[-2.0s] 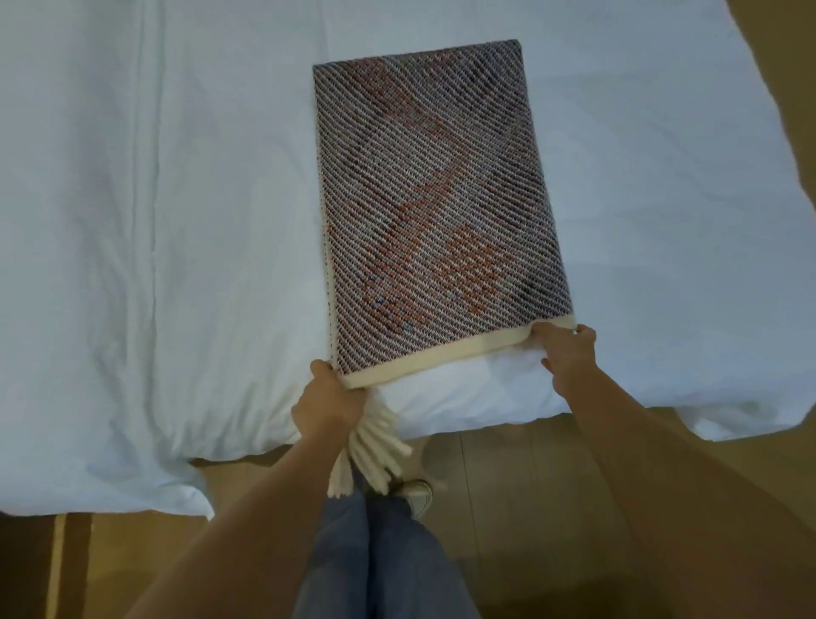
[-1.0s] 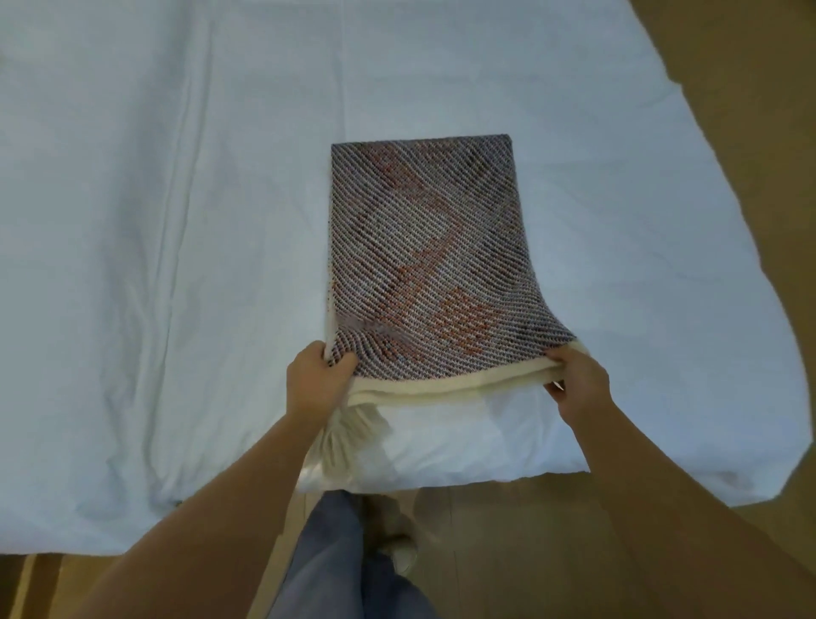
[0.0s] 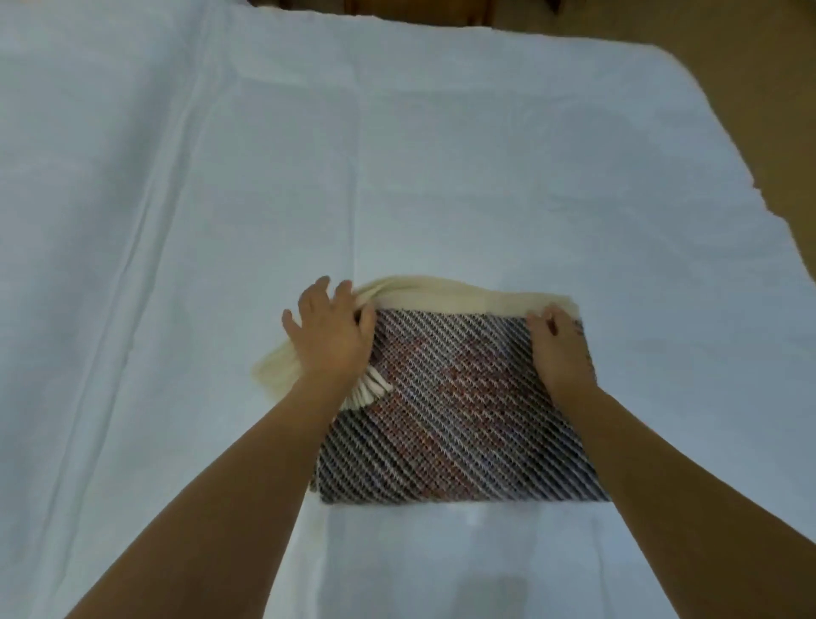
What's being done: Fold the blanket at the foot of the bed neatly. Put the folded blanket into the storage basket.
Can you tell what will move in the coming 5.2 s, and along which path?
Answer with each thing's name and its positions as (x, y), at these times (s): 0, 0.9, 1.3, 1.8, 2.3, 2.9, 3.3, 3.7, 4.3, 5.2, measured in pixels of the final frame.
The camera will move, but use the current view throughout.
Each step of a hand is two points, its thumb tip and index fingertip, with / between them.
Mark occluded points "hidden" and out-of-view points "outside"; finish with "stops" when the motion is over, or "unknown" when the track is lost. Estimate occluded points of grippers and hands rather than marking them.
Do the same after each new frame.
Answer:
dark woven blanket with cream tassels: (456, 398) (462, 392) (462, 392) (462, 392) (462, 392) (463, 398) (465, 402) (507, 432) outside hidden
left hand: (363, 300)/(340, 280) (420, 356)/(395, 305) (419, 349)/(397, 301) (437, 430)/(417, 385) (430, 401)/(404, 356) (378, 335)/(343, 356) (388, 367)/(371, 376) (434, 393)/(381, 365) outside unknown
right hand: (528, 310)/(543, 307) (491, 358)/(505, 318) (489, 349)/(503, 314) (491, 429)/(502, 387) (527, 411)/(548, 379) (550, 402)/(565, 402) (558, 395)/(561, 392) (618, 442)/(616, 432) outside unknown

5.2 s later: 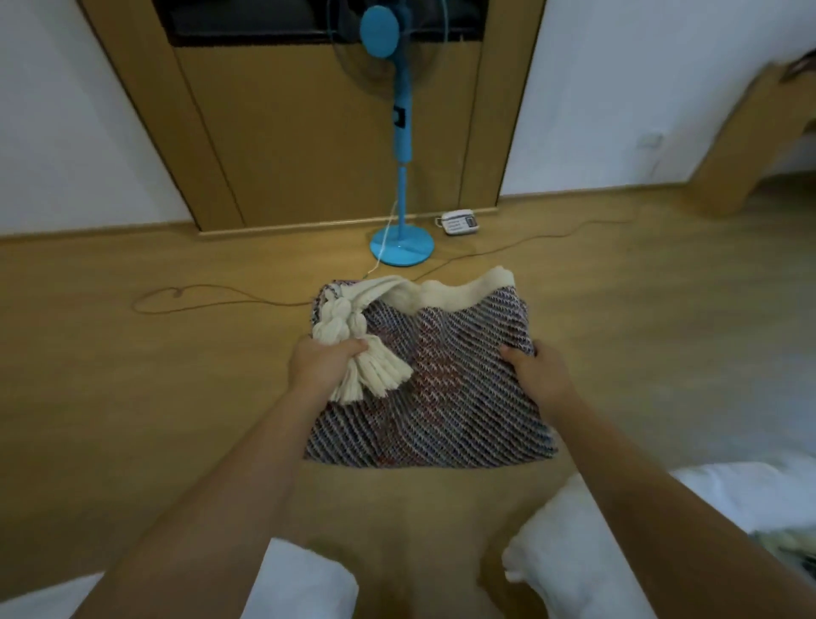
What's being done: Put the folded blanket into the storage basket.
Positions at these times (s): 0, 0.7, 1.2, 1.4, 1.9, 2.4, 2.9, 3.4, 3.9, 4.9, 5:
dark woven blanket with cream tassels: (431, 374) (639, 214) (763, 183) (814, 184) outside outside outside outside outside outside outside
left hand: (367, 337)/(335, 339) (608, 176)/(576, 179) (746, 147)/(716, 151) (797, 150)/(769, 154) outside outside outside outside outside outside outside
right hand: (502, 340)/(503, 344) (706, 207)/(705, 214) outside outside outside outside outside outside outside outside outside

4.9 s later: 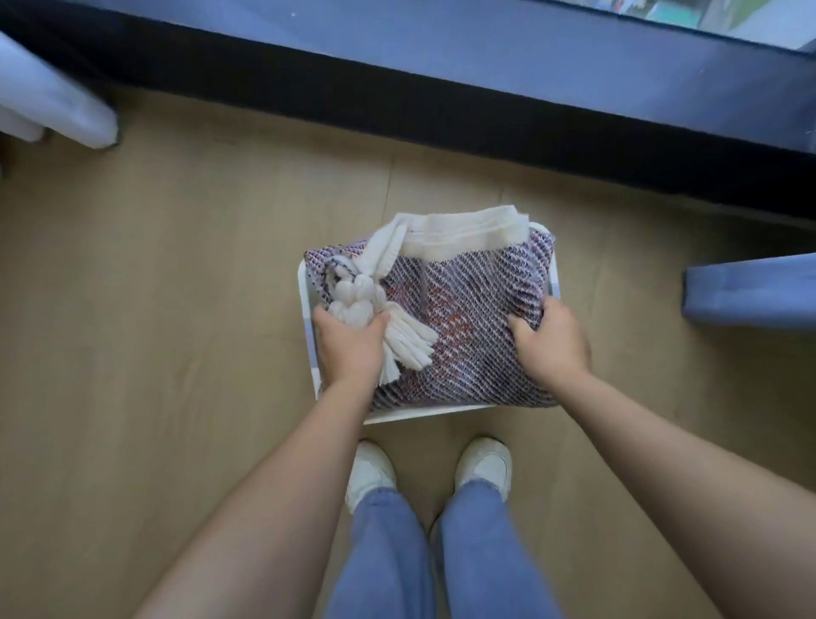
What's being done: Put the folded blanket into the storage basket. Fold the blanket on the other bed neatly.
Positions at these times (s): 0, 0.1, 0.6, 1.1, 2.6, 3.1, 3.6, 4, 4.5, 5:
left hand: (384, 308)/(327, 305) (378, 307)/(323, 309) (372, 327)/(341, 317) (428, 347)/(387, 276) unknown
right hand: (511, 311)/(525, 314) (505, 315)/(520, 317) (499, 317)/(501, 323) (424, 361)/(421, 283) unknown

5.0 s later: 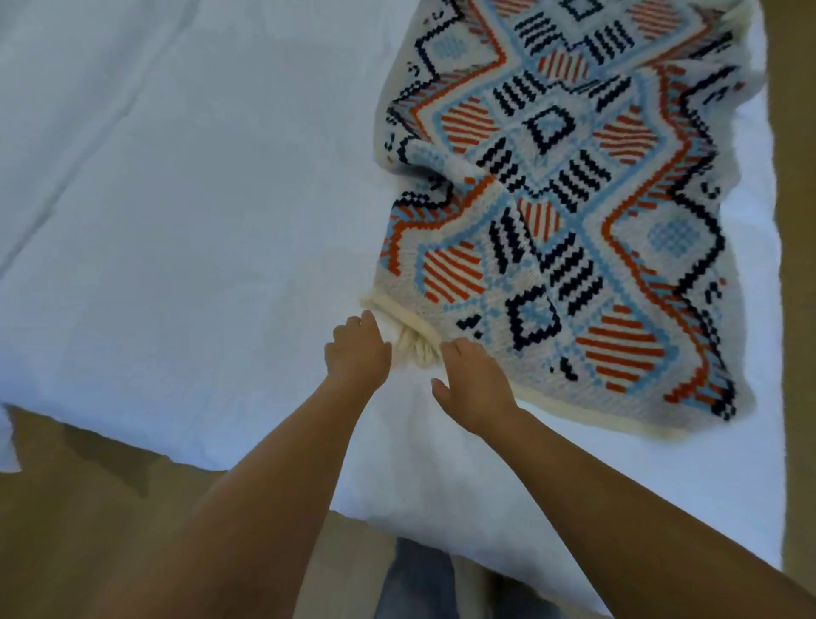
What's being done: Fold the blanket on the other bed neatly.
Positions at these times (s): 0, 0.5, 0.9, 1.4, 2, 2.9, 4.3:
orange, blue and black geometric blanket: (555, 160) (551, 172) (552, 164) (538, 149) (530, 157) (542, 158) (522, 172)
left hand: (389, 337)/(363, 308) (412, 289)/(406, 290) (435, 288)/(433, 301) (286, 299)/(277, 302) (222, 387)/(215, 396) (296, 365)/(280, 336) (606, 416)/(607, 392)
right hand: (432, 372)/(440, 346) (431, 321)/(435, 311) (438, 302)/(428, 313) (408, 331)/(405, 334) (392, 391)/(385, 390) (387, 407)/(384, 387) (764, 409)/(778, 427)

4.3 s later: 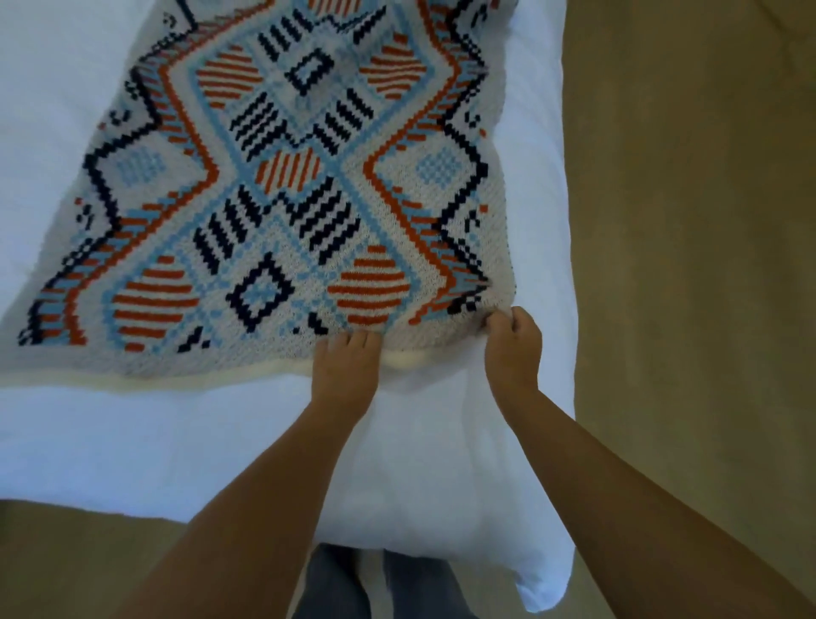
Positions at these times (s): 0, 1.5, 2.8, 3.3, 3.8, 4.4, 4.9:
orange, blue and black geometric blanket: (300, 121) (294, 122) (294, 122) (300, 145) (296, 149) (307, 135) (307, 135)
left hand: (365, 354)/(371, 331) (649, 224)/(613, 181) outside outside outside outside outside
right hand: (495, 317)/(497, 330) (765, 251)/(737, 231) outside outside outside outside outside

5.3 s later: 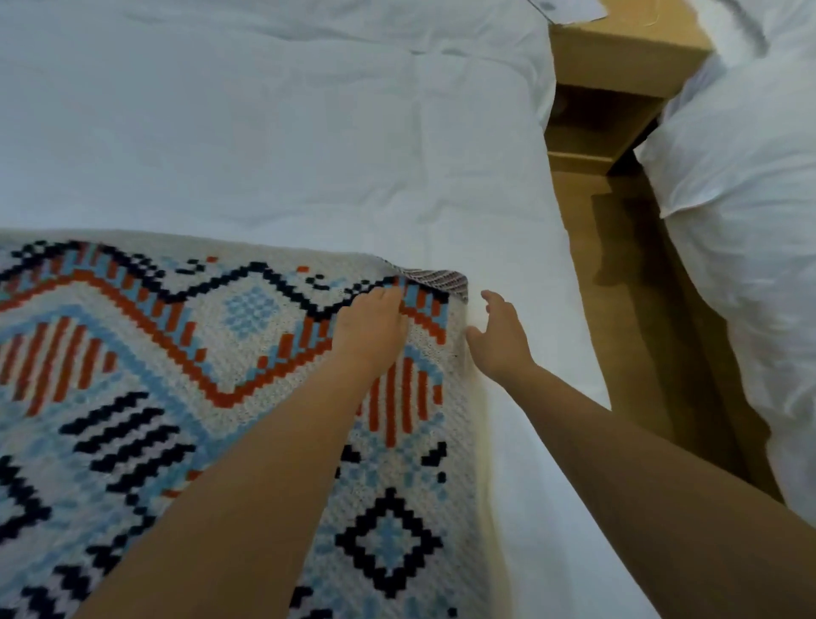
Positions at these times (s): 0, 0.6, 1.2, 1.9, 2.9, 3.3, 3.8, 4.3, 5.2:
orange, blue and black geometric blanket: (140, 440) (196, 360) (204, 454) (85, 613) outside hidden outside outside outside
left hand: (401, 308)/(395, 284) (417, 208)/(404, 218) (470, 348)/(457, 315) outside outside unknown
right hand: (467, 323)/(483, 289) (448, 249)/(469, 265) (486, 364)/(498, 339) outside outside outside unknown

